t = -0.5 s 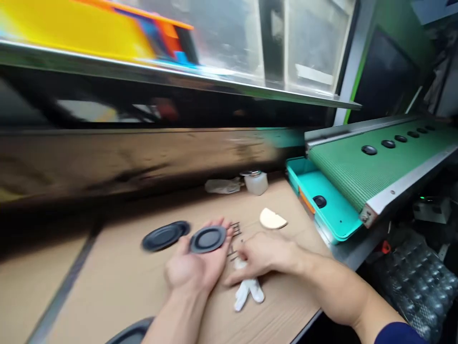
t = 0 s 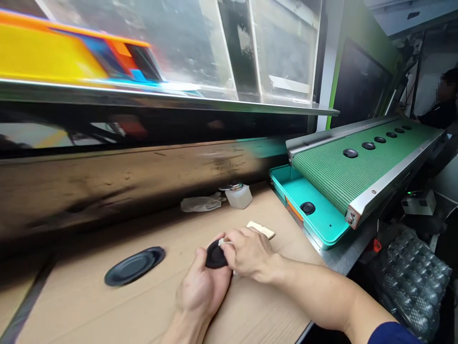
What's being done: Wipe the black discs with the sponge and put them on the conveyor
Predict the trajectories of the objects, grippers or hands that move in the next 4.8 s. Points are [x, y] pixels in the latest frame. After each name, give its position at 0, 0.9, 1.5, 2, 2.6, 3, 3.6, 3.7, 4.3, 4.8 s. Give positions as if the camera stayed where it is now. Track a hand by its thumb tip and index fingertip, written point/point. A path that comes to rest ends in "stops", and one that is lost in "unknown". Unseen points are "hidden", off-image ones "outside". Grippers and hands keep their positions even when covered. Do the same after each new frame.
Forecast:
black round disc: [217, 254] [208, 253] [182, 263] [185, 265] [183, 268] [175, 272] [166, 279] [180, 275] [194, 281] [197, 279]
cream half-round sponge: [261, 229] [261, 229] [261, 229] [246, 230] [246, 230] [246, 229] [237, 230] stops
white cloth glove: [225, 246] [237, 258] [245, 266] [250, 262] [250, 262] [250, 262] [229, 247] [230, 240] hidden hidden
left hand: [203, 246]/[223, 233] [207, 248]/[223, 236] [170, 259]/[194, 242] [233, 246]/[184, 235] [225, 245]/[184, 235] [167, 257]/[204, 244] [150, 258]/[200, 249] [165, 251]/[211, 247] [202, 242]/[230, 259] [205, 242]/[231, 260]
right hand: [220, 246]/[224, 242] [211, 259]/[213, 256] [231, 243]/[237, 250] [248, 231]/[254, 227] [247, 231]/[255, 226] [247, 231]/[253, 224] [227, 247]/[228, 250] [226, 241]/[226, 242] [222, 249]/[223, 252] [227, 247]/[227, 251]

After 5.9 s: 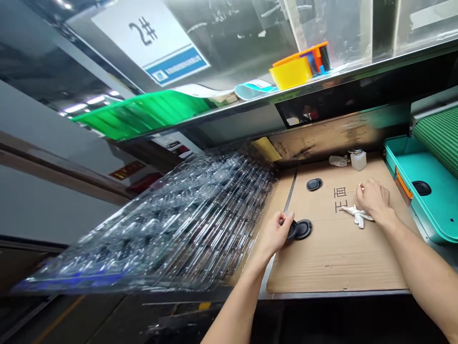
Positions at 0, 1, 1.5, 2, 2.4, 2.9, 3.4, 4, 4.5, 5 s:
black round disc: [291, 229] [303, 227] [301, 228] [299, 229] stops
black round disc: hidden outside outside [389, 158] [363, 200] [324, 188] [339, 191] stops
cream half-round sponge: hidden [364, 187] [363, 189] [363, 191] [375, 172] [340, 195] [338, 185] [348, 185] [339, 193] [337, 197]
left hand: [294, 211]/[288, 222] [316, 224]/[309, 209] outside [403, 155]/[390, 150] [365, 193]/[363, 191] [326, 182]/[325, 182] [334, 180]/[343, 182] [336, 185]/[341, 185] [336, 185]/[347, 184] [337, 185]/[348, 184]

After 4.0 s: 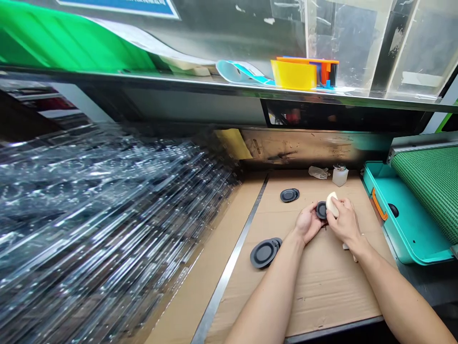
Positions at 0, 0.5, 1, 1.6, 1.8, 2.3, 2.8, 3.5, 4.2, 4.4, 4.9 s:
cream half-round sponge: [332, 204] [322, 212] [319, 216] [336, 203] [328, 213] [328, 218] [326, 216] [330, 207] [331, 207] [322, 211] [321, 210]
right hand: [328, 213]/[327, 199] [321, 218]/[319, 206] [319, 219]/[318, 207] [334, 211]/[335, 194] [327, 223]/[326, 209] [327, 214]/[323, 212] [329, 211]/[324, 207] [330, 207]/[330, 201] [329, 208]/[329, 202] [325, 206]/[326, 199] [323, 208]/[325, 200]

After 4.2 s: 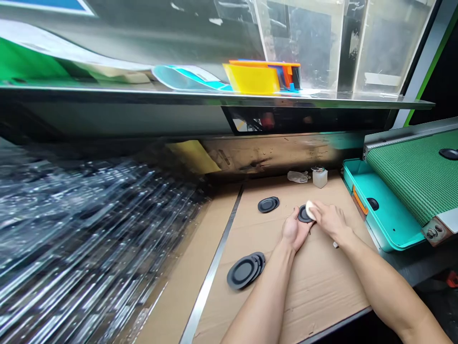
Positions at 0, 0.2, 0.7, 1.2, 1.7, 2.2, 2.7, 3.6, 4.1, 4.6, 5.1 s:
black round disc: [306, 214] [301, 218] [301, 218] [300, 211] [300, 213] [310, 220] [313, 222] [315, 224] [296, 215] [294, 214] [307, 220]
cream half-round sponge: [311, 209] [302, 215] [302, 214] [329, 204] [325, 202] stops
white cloth glove: [336, 243] [336, 243] [336, 243] [336, 243] [319, 226] [323, 231] [326, 234] [332, 234] [330, 230] [328, 238] hidden
left hand: [297, 207]/[307, 203] [298, 208]/[309, 202] [298, 207]/[309, 203] [292, 207]/[299, 199] [289, 201]/[306, 206] [302, 201]/[313, 219] [309, 201]/[315, 223] [313, 202]/[321, 227] [288, 208]/[304, 207] [286, 207]/[301, 205] [299, 202]/[313, 214]
right hand: [310, 210]/[310, 205] [306, 210]/[307, 201] [303, 212]/[306, 203] [330, 199]/[340, 196] [312, 210]/[313, 218] [313, 212]/[313, 217] [315, 214]/[318, 221] [318, 214]/[321, 222] [320, 212]/[322, 219] [318, 222]/[321, 229] [309, 212]/[305, 214]

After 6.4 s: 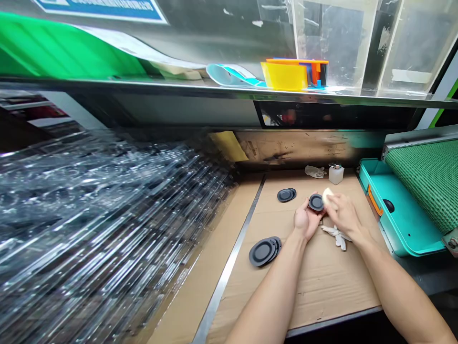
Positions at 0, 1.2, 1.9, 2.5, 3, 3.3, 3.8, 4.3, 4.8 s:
black round disc: [316, 203] [324, 204] [327, 202] [320, 202] [320, 201] [315, 209] [313, 206] stops
cream half-round sponge: [327, 197] [344, 199] [339, 200] stops
left hand: [309, 198]/[317, 192] [309, 200]/[318, 195] [333, 207]/[318, 186] [333, 206]/[309, 184] [324, 198]/[321, 191] [312, 197]/[322, 199] [310, 201]/[323, 198] [304, 195]/[322, 198] [305, 194]/[323, 199]
right hand: [326, 208]/[324, 202] [337, 206]/[337, 203] [337, 204]/[338, 201] stops

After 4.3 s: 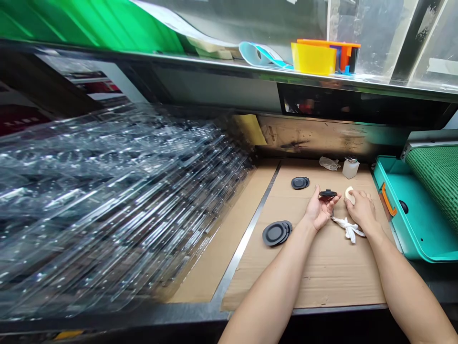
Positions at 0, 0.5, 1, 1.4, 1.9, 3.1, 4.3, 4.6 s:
black round disc: [328, 194] [327, 194] [338, 196] [338, 197] [329, 201] [305, 183] [295, 185] [295, 185]
black round disc: outside outside outside outside outside outside outside [417, 171]
left hand: [317, 186]/[335, 191] [319, 184]/[335, 191] [348, 203]/[329, 176] [347, 203]/[326, 176] [334, 197]/[331, 201] [306, 190]/[306, 176] outside [406, 170]/[395, 167]

